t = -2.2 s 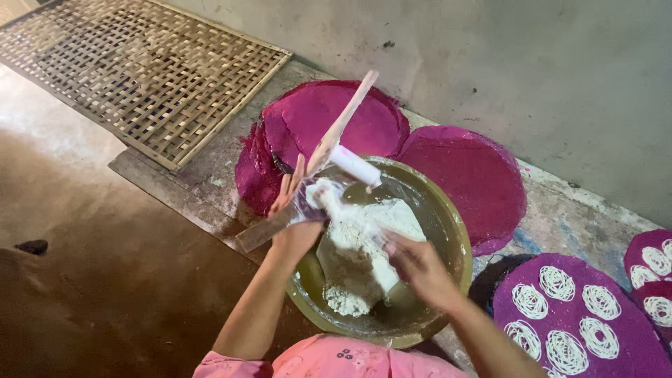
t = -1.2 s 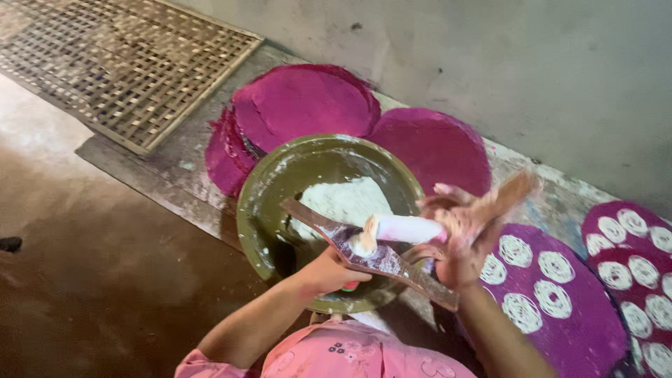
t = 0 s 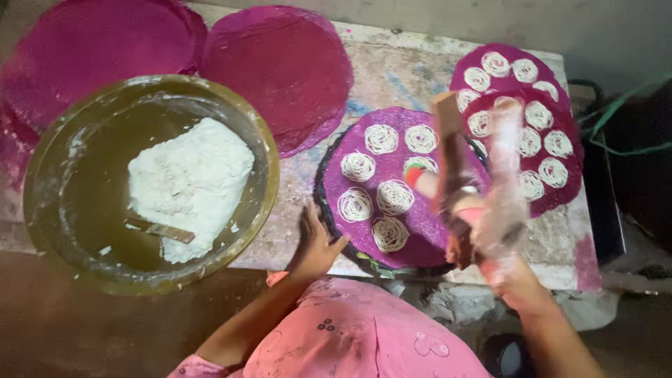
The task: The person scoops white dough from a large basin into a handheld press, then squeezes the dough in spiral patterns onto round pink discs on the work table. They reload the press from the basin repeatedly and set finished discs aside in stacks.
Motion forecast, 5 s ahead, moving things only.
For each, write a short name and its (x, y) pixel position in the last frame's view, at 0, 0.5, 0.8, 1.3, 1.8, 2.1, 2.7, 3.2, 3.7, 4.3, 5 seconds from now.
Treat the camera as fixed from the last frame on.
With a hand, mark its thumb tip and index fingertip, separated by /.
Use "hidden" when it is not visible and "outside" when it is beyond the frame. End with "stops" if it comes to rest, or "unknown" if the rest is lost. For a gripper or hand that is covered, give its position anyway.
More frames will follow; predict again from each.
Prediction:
wooden dough press: (475, 194) (482, 223) (409, 236) (397, 214) (411, 208) (420, 199) (454, 194) (466, 187) (471, 175) (480, 180) (508, 180)
left hand: (350, 235)/(312, 198) (329, 166)/(327, 141) (330, 150)/(392, 136) (339, 135)/(354, 149) (349, 129)/(364, 143) (363, 124)/(386, 133) (375, 209)/(383, 184) (409, 106)/(427, 129) (414, 97)/(429, 121) (440, 123)/(459, 144) (454, 107)/(477, 122)
right hand: (483, 269)/(456, 225) (524, 270)/(468, 246) (462, 257)/(419, 264) (431, 234)/(430, 274) (443, 228)/(446, 268) (452, 219)/(452, 249) (487, 220)/(467, 241) (497, 209)/(492, 245) (501, 194)/(497, 227) (514, 201)/(508, 224) (542, 202)/(524, 232)

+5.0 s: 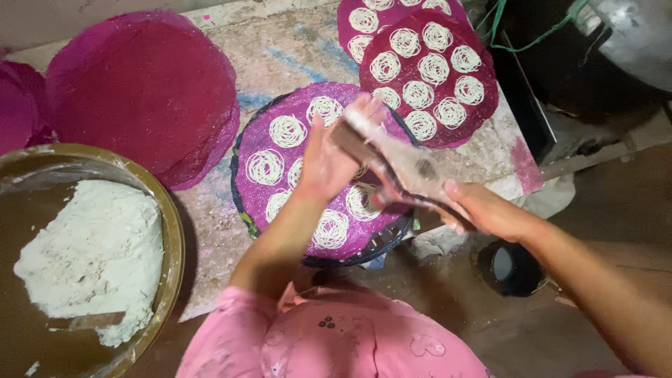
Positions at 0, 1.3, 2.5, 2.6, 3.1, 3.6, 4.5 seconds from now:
wooden dough press: (407, 171) (444, 121) (527, 203) (517, 217) (529, 279) (519, 235) outside
dark pink mesh disc: (144, 100) (144, 100) (150, 94) (143, 93) (155, 70) (315, 138) (296, 141)
left hand: (321, 113)/(354, 119) (376, 77)/(412, 88) (192, 130)/(182, 123) (170, 124)/(167, 123) (102, 51)/(98, 57) (336, 209)/(352, 183) outside/(242, 365)
right hand: (450, 182)/(444, 216) (484, 128)/(486, 152) (523, 240)/(484, 218) (507, 257)/(477, 229) (518, 318)/(479, 283) (514, 276)/(485, 240) outside/(239, 351)

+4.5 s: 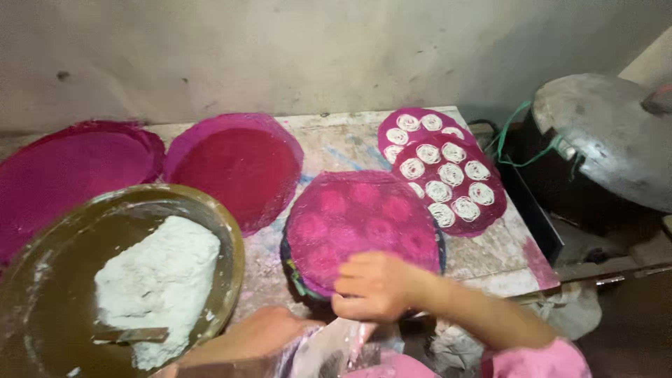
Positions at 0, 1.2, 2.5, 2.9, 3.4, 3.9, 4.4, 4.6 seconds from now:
wooden dough press: (326, 350) outside outside outside outside outside outside outside
flat wooden spatula: (131, 336) hidden hidden (134, 305) (114, 240) (70, 279) (25, 280) (34, 302)
left hand: (312, 344)/(326, 332) outside outside outside outside outside outside outside
right hand: (349, 338)/(344, 294) outside (30, 319)/(36, 317) (64, 341)/(60, 337) (3, 265)/(21, 256) outside outside outside

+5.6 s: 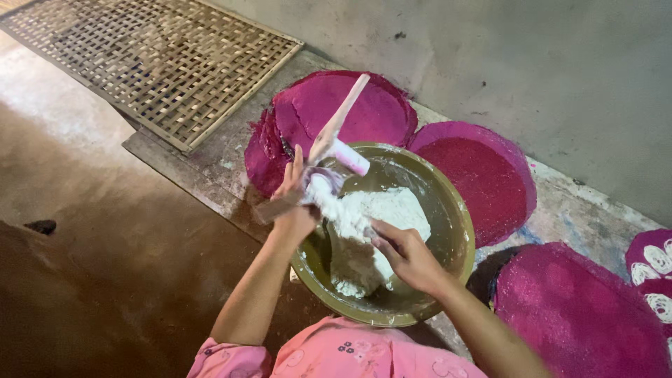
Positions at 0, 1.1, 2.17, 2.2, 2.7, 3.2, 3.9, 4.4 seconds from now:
wooden dough press: (317, 173) (335, 171) (550, 361) (555, 370) (670, 346) (671, 357) (655, 353) (646, 348)
flat wooden spatula: (359, 223) (352, 180) (355, 260) stops
left hand: (321, 200)/(309, 160) (355, 207)/(352, 184) (529, 370)/(527, 341) (535, 373)/(535, 344) outside (603, 260)/(624, 271) (586, 258)/(607, 274) (579, 279)/(598, 307)
right hand: (378, 243)/(370, 220) (363, 197)/(354, 195) outside outside outside/(651, 376) outside outside outside

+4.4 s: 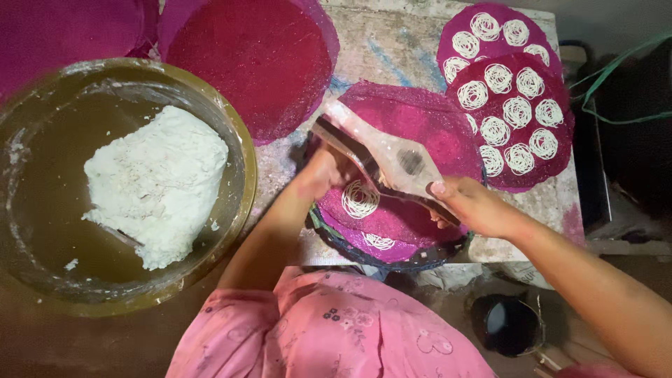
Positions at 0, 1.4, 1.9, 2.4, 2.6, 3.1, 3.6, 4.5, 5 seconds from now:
wooden dough press: (394, 166) (350, 108) (364, 106) (395, 87) (384, 99) (376, 72) (383, 64) (422, 87) (399, 136)
left hand: (335, 122)/(366, 139) (247, 51)/(280, 66) (277, 59)/(320, 58) (327, 113)/(323, 92) (291, 48)/(331, 39) (288, 5)/(314, 22) (297, 6)/(320, 21) (351, 58)/(367, 53) (320, 77)/(346, 100)
right hand: (436, 183)/(430, 209) (387, 121)/(401, 155) (400, 118)/(409, 146) (425, 107)/(426, 133) (426, 110)/(422, 149) (408, 75)/(421, 114) (416, 71)/(422, 99) (460, 98)/(455, 141) (438, 150)/(435, 166)

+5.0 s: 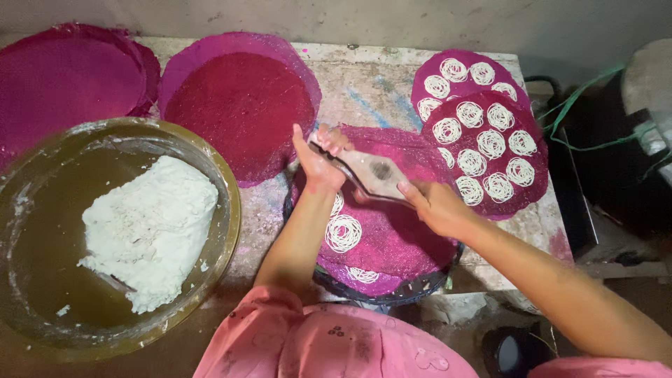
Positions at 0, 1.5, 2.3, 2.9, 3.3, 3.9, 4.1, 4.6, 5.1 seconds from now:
wooden dough press: (370, 173) (427, 163) outside outside outside outside outside outside outside
flat wooden spatula: (113, 280) (113, 280) (113, 280) (111, 261) (110, 249) (136, 246) (165, 263) (111, 214) (64, 240)
left hand: (297, 125)/(320, 144) (384, 198)/(380, 166) outside outside/(22, 327) outside outside outside outside outside
right hand: (404, 184)/(407, 199) (457, 188)/(456, 212) outside/(207, 363) (14, 195)/outside (33, 280)/(48, 258) (74, 263)/(49, 251) (109, 284)/(96, 277) outside outside

